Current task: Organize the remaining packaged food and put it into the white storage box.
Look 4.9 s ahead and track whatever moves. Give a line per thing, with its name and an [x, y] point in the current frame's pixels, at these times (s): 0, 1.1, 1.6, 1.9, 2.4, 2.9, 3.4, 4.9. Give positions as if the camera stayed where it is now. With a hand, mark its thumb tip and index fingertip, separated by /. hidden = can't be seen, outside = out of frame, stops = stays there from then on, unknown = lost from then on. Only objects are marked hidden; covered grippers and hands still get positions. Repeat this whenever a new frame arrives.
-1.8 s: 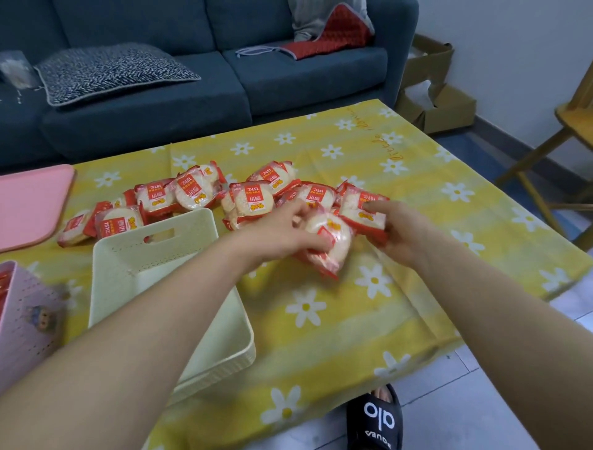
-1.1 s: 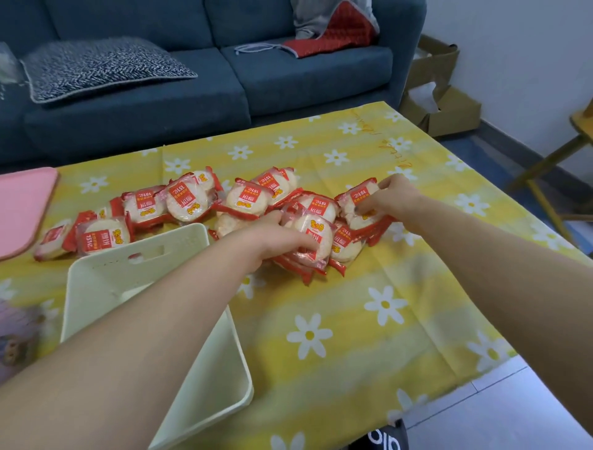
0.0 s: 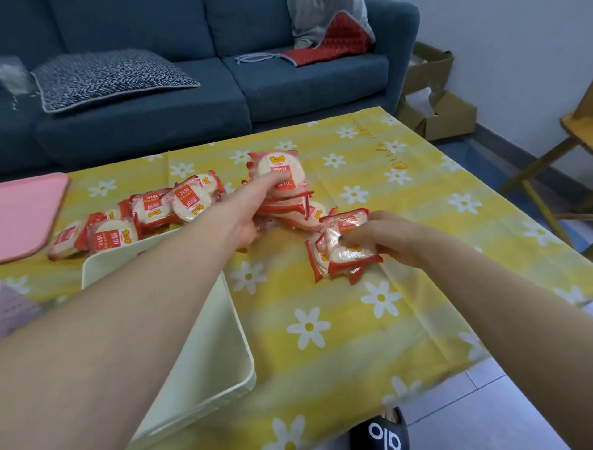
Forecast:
bunch of red-and-white rice cracker packets: [280, 186] [270, 202] [96, 229] [125, 388] [118, 389] [118, 389] hidden hidden
bunch of red-and-white rice cracker packets: [343, 246] [323, 200] [222, 197] [215, 348] [213, 345] [213, 345] hidden hidden
red-and-white rice cracker packet: hidden hidden hidden hidden hidden [157, 316] [134, 270] [166, 252]
left hand: [296, 181]/[288, 191] [291, 194]/[278, 210] [105, 214]/[133, 233] [125, 446]/[128, 351] [94, 314]/[132, 298] [142, 300]/[139, 289] [113, 269]/[106, 251] [121, 308]/[110, 304]
right hand: [337, 247]/[340, 239] [306, 203]/[305, 202] [165, 206]/[183, 194] [125, 366]/[167, 355] [137, 293]/[132, 275] [165, 287]/[146, 277] [158, 245]/[157, 242] [167, 275]/[162, 282]

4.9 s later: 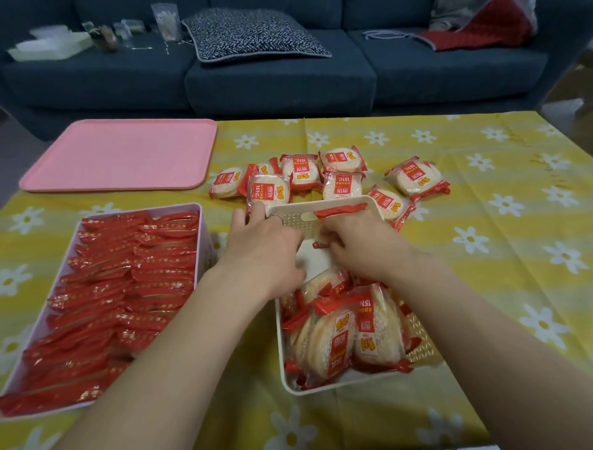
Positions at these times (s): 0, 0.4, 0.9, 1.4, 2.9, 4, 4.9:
red-and-white rice cracker packet: [290, 302] [289, 269] [296, 254] [301, 217] [304, 213] hidden hidden
red-and-white rice cracker packet: [324, 285] [324, 285] [324, 285] [324, 285] [321, 247] [301, 233] [311, 242]
left hand: [301, 258]/[292, 251] [296, 216]/[290, 209] [282, 192]/[295, 210] [291, 221]/[296, 202] [299, 215]/[292, 194] [303, 240]/[307, 198] [313, 237]/[306, 184]
right hand: [335, 239]/[329, 244] [332, 230]/[318, 233] [302, 244]/[297, 219] [320, 226]/[318, 208] [336, 242]/[331, 222] [320, 232]/[315, 220] [339, 323]/[324, 289]

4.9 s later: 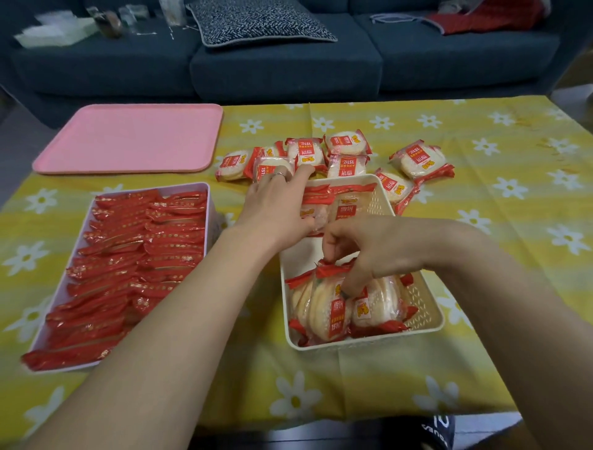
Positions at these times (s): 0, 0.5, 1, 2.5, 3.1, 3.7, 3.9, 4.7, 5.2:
red-and-white rice cracker packet: [329, 304] [332, 262] [354, 187] hidden hidden hidden hidden hidden hidden
red-and-white rice cracker packet: hidden [319, 306] [319, 306] [319, 306] [319, 302] [317, 206] [311, 206] hidden hidden
red-and-white rice cracker packet: hidden hidden hidden hidden hidden [315, 298] [315, 298] [361, 200] [350, 221]
left hand: [317, 216]/[311, 164] [321, 214]/[327, 163] [322, 213]/[325, 170] [323, 217]/[315, 167] [310, 215]/[299, 191] [317, 213]/[306, 183] [307, 213]/[311, 190] [330, 228]/[317, 164] [300, 222]/[315, 171]
right hand: [341, 294]/[327, 263] [360, 253]/[362, 233] [376, 177]/[364, 163] [345, 217]/[342, 211] [328, 292]/[317, 269] [346, 219]/[349, 214] [339, 246]/[342, 244] [378, 198]/[371, 186] [371, 208]/[360, 195]

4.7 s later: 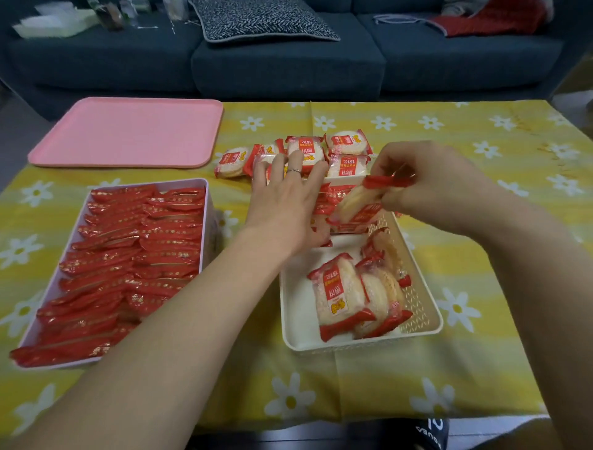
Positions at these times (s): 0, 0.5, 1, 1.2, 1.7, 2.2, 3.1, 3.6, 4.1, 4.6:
red-and-white rice cracker packet: [361, 199] [350, 221] [344, 225] [341, 227] hidden hidden hidden hidden hidden hidden
red-and-white rice cracker packet: [338, 295] [338, 295] [338, 295] [338, 295] [338, 295] [338, 295] [338, 295] [322, 306] [325, 221] [344, 239]
left hand: [329, 227]/[317, 162] [299, 221]/[315, 169] [294, 220]/[319, 162] [292, 218]/[319, 163] [337, 226]/[331, 171] [332, 225]/[328, 170] [330, 227]/[331, 162] [311, 223]/[292, 184] [316, 204]/[313, 188] [336, 216]/[350, 199]
right hand: [379, 199]/[372, 186] [371, 208]/[360, 195] [373, 222]/[367, 201] [362, 224]/[361, 198] [364, 213]/[359, 195] [348, 233]/[337, 230] [345, 244]/[335, 235] [317, 284]/[313, 265] [344, 238]/[349, 223] [347, 245]/[341, 207]

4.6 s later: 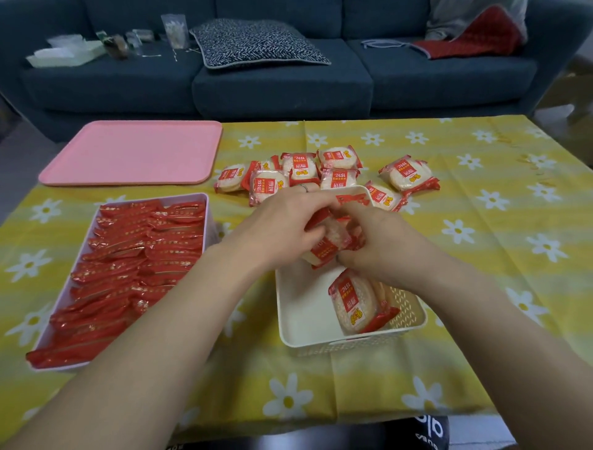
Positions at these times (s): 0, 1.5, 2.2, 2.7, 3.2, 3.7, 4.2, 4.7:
red-and-white rice cracker packet: [325, 239] [307, 246] hidden hidden hidden hidden hidden hidden
red-and-white rice cracker packet: [357, 301] [345, 259] [312, 225] [314, 255] hidden hidden hidden hidden
red-and-white rice cracker packet: hidden [370, 304] [370, 304] [369, 304] [337, 234] [317, 231] [311, 258] [310, 256]
red-and-white rice cracker packet: hidden hidden hidden hidden [373, 263] [367, 276] [370, 266] [367, 213]
left hand: [326, 224]/[338, 208] [309, 242]/[307, 174] [306, 223]/[310, 192] [311, 239]/[320, 207] [345, 231]/[338, 189] [321, 217]/[316, 197] [313, 246]/[308, 234] [319, 241]/[326, 225]
right hand: [337, 250]/[330, 217] [354, 242]/[349, 232] [355, 240]/[356, 233] [356, 277]/[341, 269] [360, 215]/[352, 200] [363, 253]/[357, 232] [380, 249]/[355, 228] [384, 227]/[372, 199]

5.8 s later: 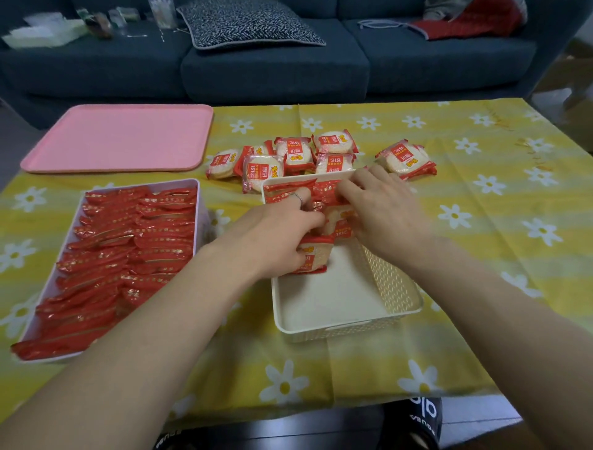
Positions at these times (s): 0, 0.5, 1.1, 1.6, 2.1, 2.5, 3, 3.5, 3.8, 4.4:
red-and-white rice cracker packet: [312, 253] [317, 251] [312, 245] [309, 241] [308, 240] [306, 239] [305, 242] [305, 242] [305, 242] [294, 243]
red-and-white rice cracker packet: [341, 221] [339, 232] [349, 235] [340, 235] [333, 236] [336, 234] [345, 230] [345, 228] [344, 227] [341, 240]
left hand: [310, 250]/[320, 230] [315, 246]/[321, 227] [340, 242]/[338, 207] [309, 240]/[321, 167] [334, 249]/[322, 169] [294, 236]/[320, 169] [283, 233]/[319, 174] [287, 239]/[319, 174] [286, 239]/[318, 171] [344, 139]/[331, 125]
right hand: [360, 215]/[351, 198] [345, 226]/[337, 218] [359, 234]/[353, 221] [368, 227]/[360, 217] [345, 244]/[353, 219] [349, 244]/[359, 214] [328, 261]/[322, 242] [335, 258]/[328, 249] [334, 258]/[328, 251] [381, 164]/[379, 146]

